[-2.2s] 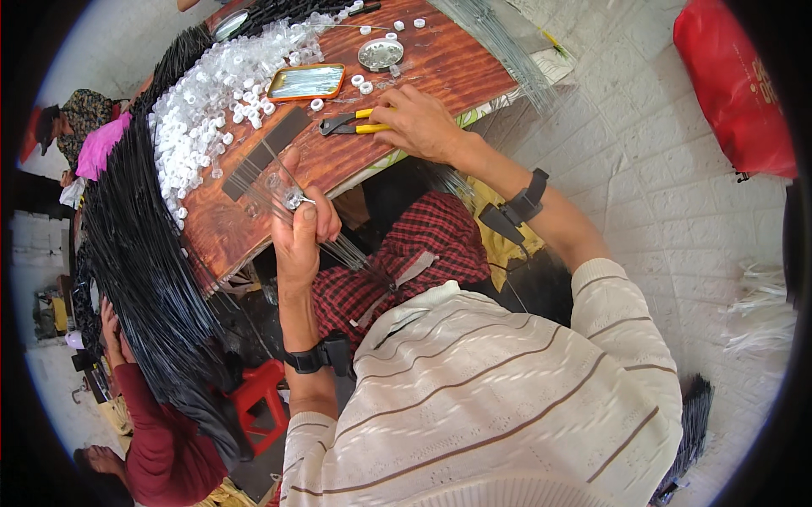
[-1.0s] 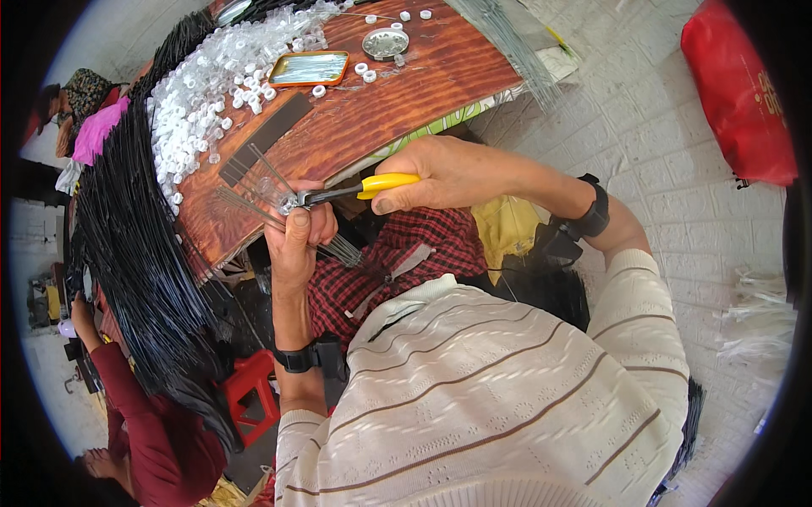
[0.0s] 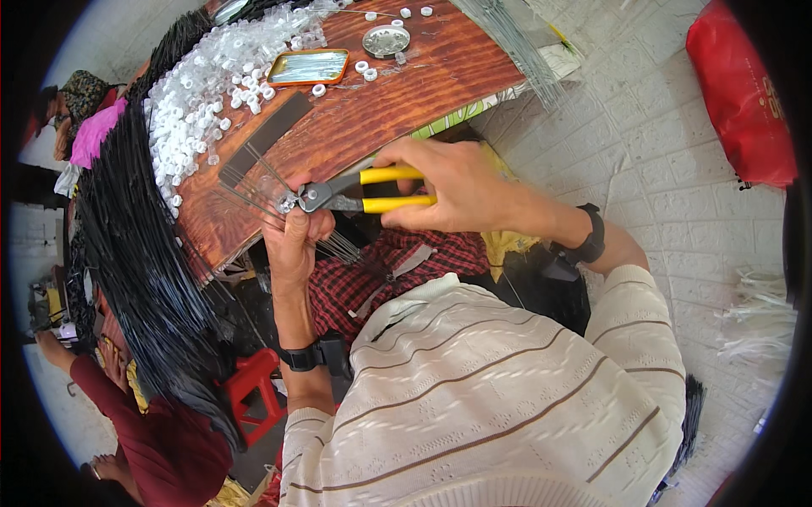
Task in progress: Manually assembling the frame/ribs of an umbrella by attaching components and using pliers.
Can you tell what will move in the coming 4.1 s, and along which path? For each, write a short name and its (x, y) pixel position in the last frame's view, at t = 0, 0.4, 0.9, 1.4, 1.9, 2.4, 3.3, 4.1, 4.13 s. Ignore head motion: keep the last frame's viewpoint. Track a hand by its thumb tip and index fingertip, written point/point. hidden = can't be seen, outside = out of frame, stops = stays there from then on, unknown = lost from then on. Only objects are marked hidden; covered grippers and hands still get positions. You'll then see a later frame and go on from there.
yellow-handled pliers: (364, 191) (365, 197) (377, 211) (375, 219) (368, 227) (372, 214) (364, 215) stops
left hand: (293, 211)/(306, 171) (293, 209)/(306, 172) (304, 210)/(318, 170) (300, 213)/(314, 170) (292, 217)/(317, 186) (291, 211)/(314, 178) (283, 211)/(310, 176) (279, 220)/(302, 179) (279, 220)/(303, 178)
right hand: (384, 219)/(386, 186) (386, 217)/(400, 200) (398, 180)/(413, 243) (404, 233)/(408, 261) (393, 229)/(397, 271) (409, 250)/(407, 242) (392, 235)/(366, 230) (381, 224)/(361, 229) (383, 221)/(363, 228)

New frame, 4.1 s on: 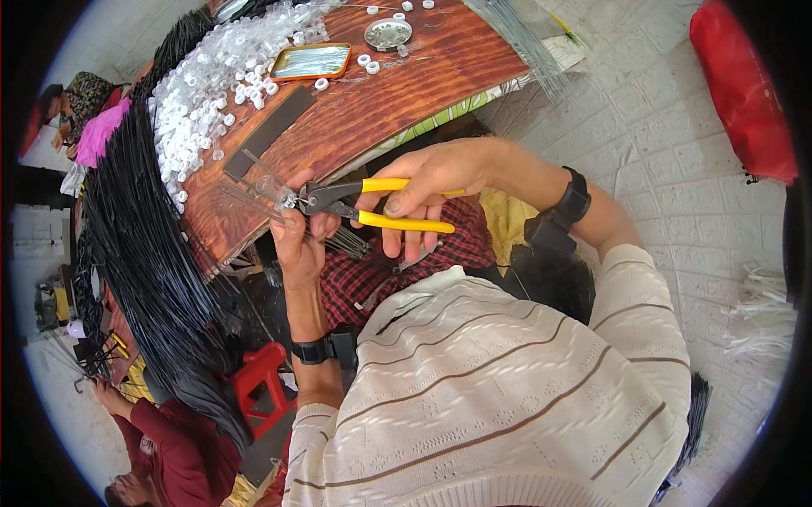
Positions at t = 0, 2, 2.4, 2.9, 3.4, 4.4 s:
yellow-handled pliers: (367, 203) (367, 236) (356, 264) (372, 211) (366, 211) (351, 222)
left hand: (284, 214)/(308, 172) (283, 216)/(305, 177) (279, 229)/(316, 179) (268, 208)/(299, 153) (276, 206)/(308, 167) (269, 211)/(301, 180)
right hand: (387, 213)/(368, 221) (368, 240)/(381, 276) (352, 242)/(378, 300) (368, 206)/(386, 255) (368, 210)/(380, 240) (354, 226)/(367, 253)

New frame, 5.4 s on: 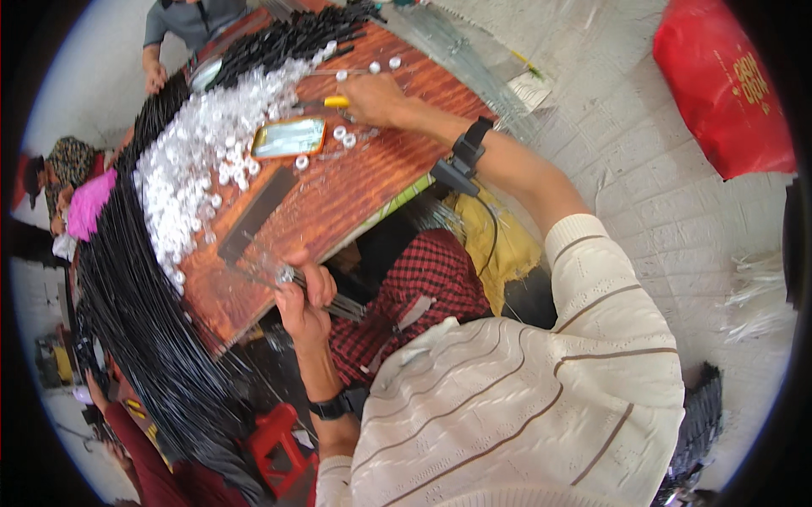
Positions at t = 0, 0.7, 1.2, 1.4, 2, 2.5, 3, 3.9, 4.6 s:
yellow-handled pliers: (332, 103) (343, 81) (325, 207) (325, 209) (311, 280) (309, 268) (321, 239) (315, 226) (314, 224)
left hand: (280, 285)/(302, 247) (284, 283)/(309, 245) (313, 281)/(309, 252) (310, 282)/(306, 256) (301, 268)/(307, 258) (301, 283)/(310, 272) (292, 269)/(299, 262) (293, 279)/(294, 240) unknown
right hand: (347, 108)/(344, 96) (343, 104)/(350, 86) (320, 248)/(313, 234) (317, 250)/(310, 237) (324, 265)/(314, 252) (318, 280)/(317, 256) (318, 270)/(322, 250) (307, 260)/(296, 260) (307, 259)/(295, 256)

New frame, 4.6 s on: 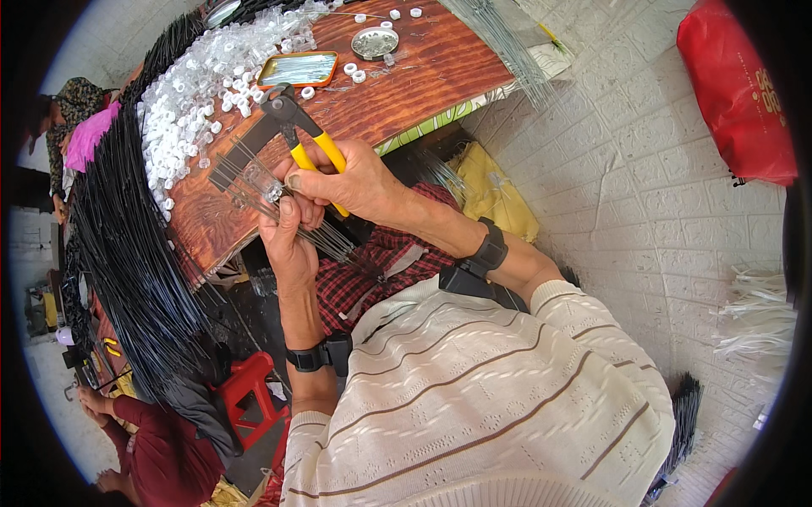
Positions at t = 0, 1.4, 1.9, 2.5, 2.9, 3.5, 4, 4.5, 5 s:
yellow-handled pliers: (311, 144) (307, 147) (346, 185) (346, 178) (348, 173) (321, 174) (327, 163) (342, 135) (359, 122)
right hand: (298, 178)/(287, 177) (296, 177)/(300, 179) (354, 208)/(370, 197) (357, 189)/(359, 191) (356, 185)/(363, 187) (341, 185)/(347, 165) (344, 179)/(343, 159) (353, 158)/(358, 139) (366, 127)/(363, 108)

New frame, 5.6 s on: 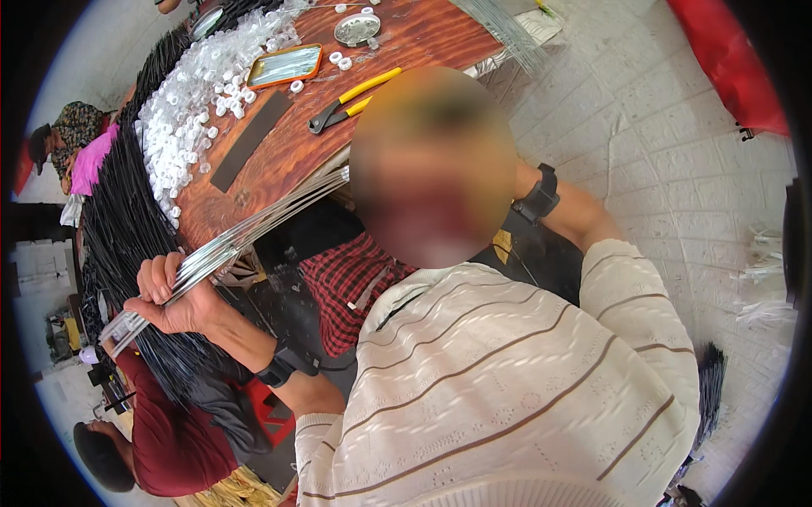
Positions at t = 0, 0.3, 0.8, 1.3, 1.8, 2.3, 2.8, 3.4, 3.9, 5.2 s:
assembled umbrella frame with hub: (247, 234) (258, 244) (443, 235) (485, 204) (458, 162) hidden hidden hidden hidden hidden
bundle of loose silver ribs: hidden hidden hidden hidden hidden hidden hidden (480, 7) outside outside
left hand: (126, 309)/(151, 303) (168, 256)/(203, 266) (454, 231)/(470, 222) (449, 219)/(475, 177) (423, 226)/(434, 201) (421, 232)/(429, 212) (404, 234)/(410, 218) (402, 239)/(408, 221) (402, 238)/(407, 220) (383, 229)/(389, 210)
right hand: (374, 178)/(373, 180) (407, 226)/(381, 203) (430, 194)/(427, 196) (478, 207)/(469, 199) (466, 172)/(467, 163) (499, 7)/(500, 9) (482, 13)/(484, 10) (491, 13)/(498, 14) outside/(507, 3) outside

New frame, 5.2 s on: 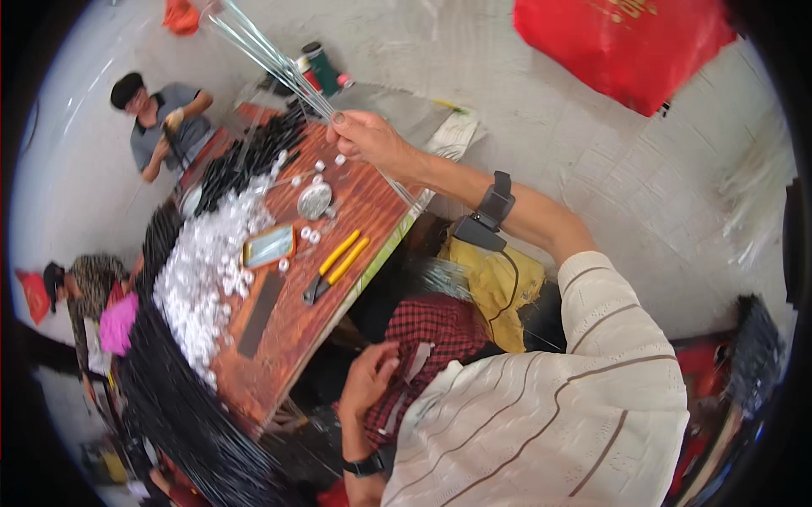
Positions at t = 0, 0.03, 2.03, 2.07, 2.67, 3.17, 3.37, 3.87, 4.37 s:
bundle of loose silver ribs: (317, 104) (307, 109) (181, 312) (181, 314) (189, 323) (215, 294) (251, 224) (262, 237) (233, 304)
small bunch of silver ribs: hidden hidden hidden hidden hidden (157, 356) (165, 375) (187, 352) (208, 339)
left hand: (394, 361)/(394, 344) (394, 360)/(393, 343) (228, 337)/(231, 332) (229, 336)/(231, 332) (229, 339)/(237, 338) (178, 374)/(181, 371) (177, 386)/(182, 378) (199, 373)/(207, 359) (221, 351)/(226, 338)
right hand: (338, 120)/(338, 141) (326, 130)/(325, 153) (252, 333)/(263, 344) (253, 334)/(264, 343) (257, 328)/(266, 322) (269, 309)/(276, 311) (293, 266)/(299, 275) (300, 274)/(302, 283) (274, 331)/(273, 342)

